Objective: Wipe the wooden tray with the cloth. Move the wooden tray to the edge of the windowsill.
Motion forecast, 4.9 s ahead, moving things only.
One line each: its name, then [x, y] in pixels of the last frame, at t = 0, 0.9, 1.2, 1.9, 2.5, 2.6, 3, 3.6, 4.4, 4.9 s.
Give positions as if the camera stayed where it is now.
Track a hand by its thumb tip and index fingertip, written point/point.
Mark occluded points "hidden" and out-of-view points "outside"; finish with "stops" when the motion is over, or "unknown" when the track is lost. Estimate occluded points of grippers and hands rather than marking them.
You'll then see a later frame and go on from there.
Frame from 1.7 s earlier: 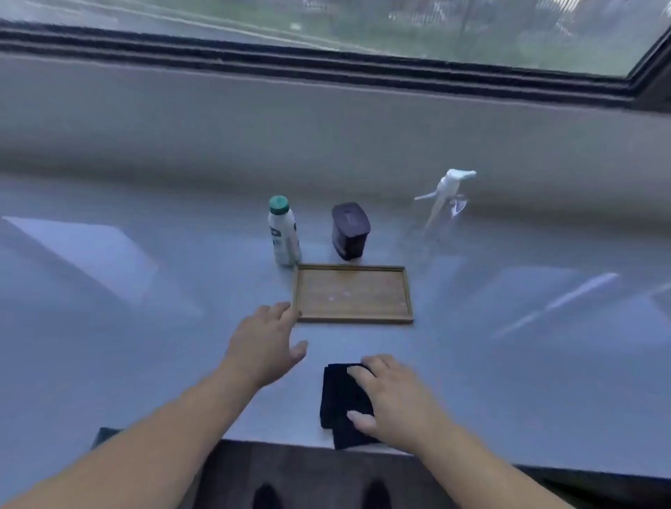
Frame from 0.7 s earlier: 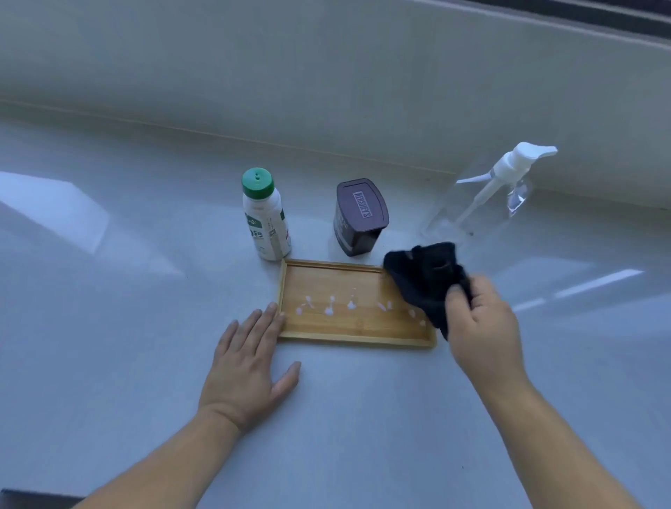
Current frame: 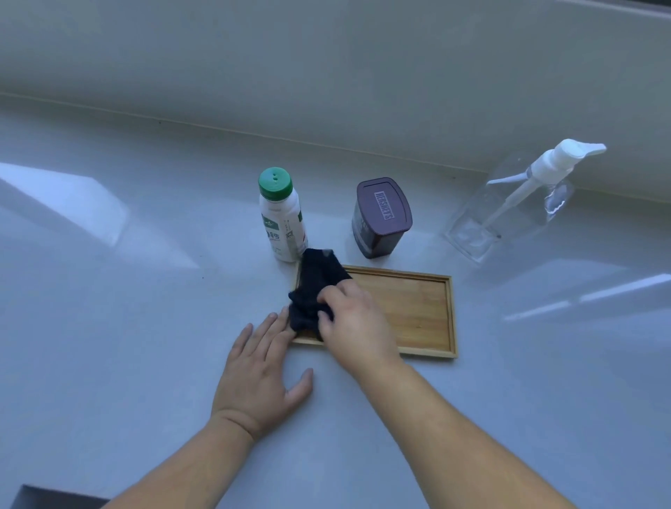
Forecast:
wooden tray: [374, 311] [374, 311] [374, 311] [374, 311] [416, 333] [443, 336] [559, 332] [618, 258] [571, 218] [570, 218]
dark navy cloth: [317, 288] [306, 289] [382, 311] [340, 457] [355, 442] stops
left hand: [306, 370]/[292, 328] [308, 372]/[289, 341] [309, 374]/[295, 344] [300, 364]/[295, 335] [343, 339]/[342, 329] [371, 344]/[369, 332] [523, 353]/[509, 342] [640, 269]/[612, 265] [605, 214]/[576, 207] [646, 278]/[603, 251]
right hand: [324, 313]/[325, 304] [308, 311]/[308, 305] [404, 330]/[401, 325] [360, 466]/[364, 434] [533, 350]/[510, 347] [566, 359]/[536, 353] outside/[668, 354] outside outside outside

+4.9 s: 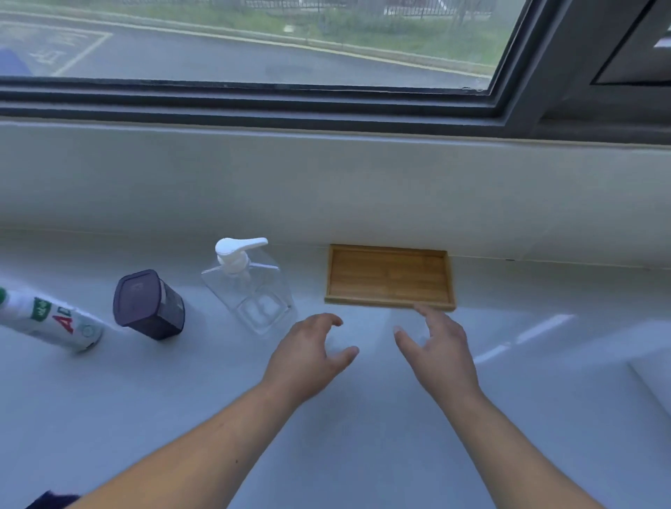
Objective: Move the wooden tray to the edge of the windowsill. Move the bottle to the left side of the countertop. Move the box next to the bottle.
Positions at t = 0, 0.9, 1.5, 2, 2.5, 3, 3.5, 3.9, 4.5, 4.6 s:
white bottle with green cap: [50, 320] [50, 320] [49, 317] [12, 319] outside outside hidden hidden hidden hidden
left hand: [354, 345]/[338, 319] outside [16, 324]/outside outside outside unknown
right hand: [399, 328]/[418, 306] outside/[20, 415] [54, 330]/[75, 330] [40, 319]/[34, 327] outside outside outside outside outside/[21, 387] [46, 400]/[95, 365]

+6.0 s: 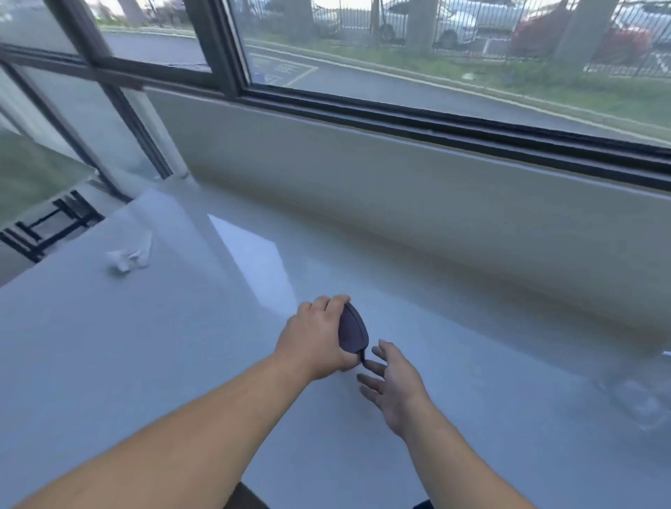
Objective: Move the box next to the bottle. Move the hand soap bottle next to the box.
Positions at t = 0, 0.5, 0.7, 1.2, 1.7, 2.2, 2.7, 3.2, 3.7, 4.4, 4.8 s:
dark purple lidded box: [350, 333] [30, 417] outside outside outside stops
clear soap pump bottle: [642, 394] [642, 394] [642, 394] [642, 394] [642, 394] [642, 394] outside [627, 360] [337, 308] [25, 389] [36, 400]
left hand: [361, 356]/[345, 295] [4, 449]/outside outside outside [186, 389]/[190, 349] [548, 400]/[529, 346] outside outside/[632, 301] [344, 336]/[312, 273] outside [1, 425]/outside
right hand: [378, 345]/[369, 352] [50, 402]/[57, 420] outside outside [241, 379]/[272, 345] [595, 430]/[621, 412] outside [646, 410]/[638, 392] [354, 354]/[356, 335] [38, 429]/[63, 408] [51, 433]/[77, 412]

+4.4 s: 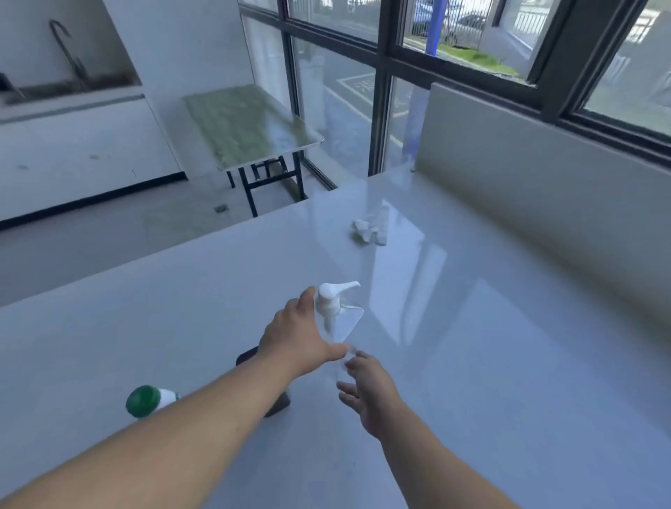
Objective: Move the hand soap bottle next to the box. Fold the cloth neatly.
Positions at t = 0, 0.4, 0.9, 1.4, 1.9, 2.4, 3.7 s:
clear soap pump bottle: [335, 323] [333, 335] [336, 337] [336, 337] hidden hidden hidden
left hand: [350, 348]/[315, 290] [346, 354]/[315, 299] [342, 328]/[305, 283] outside/[569, 451] outside outside outside
right hand: [349, 367]/[351, 353] [344, 371]/[348, 359] [363, 368]/[373, 360] outside/[635, 492] outside outside outside

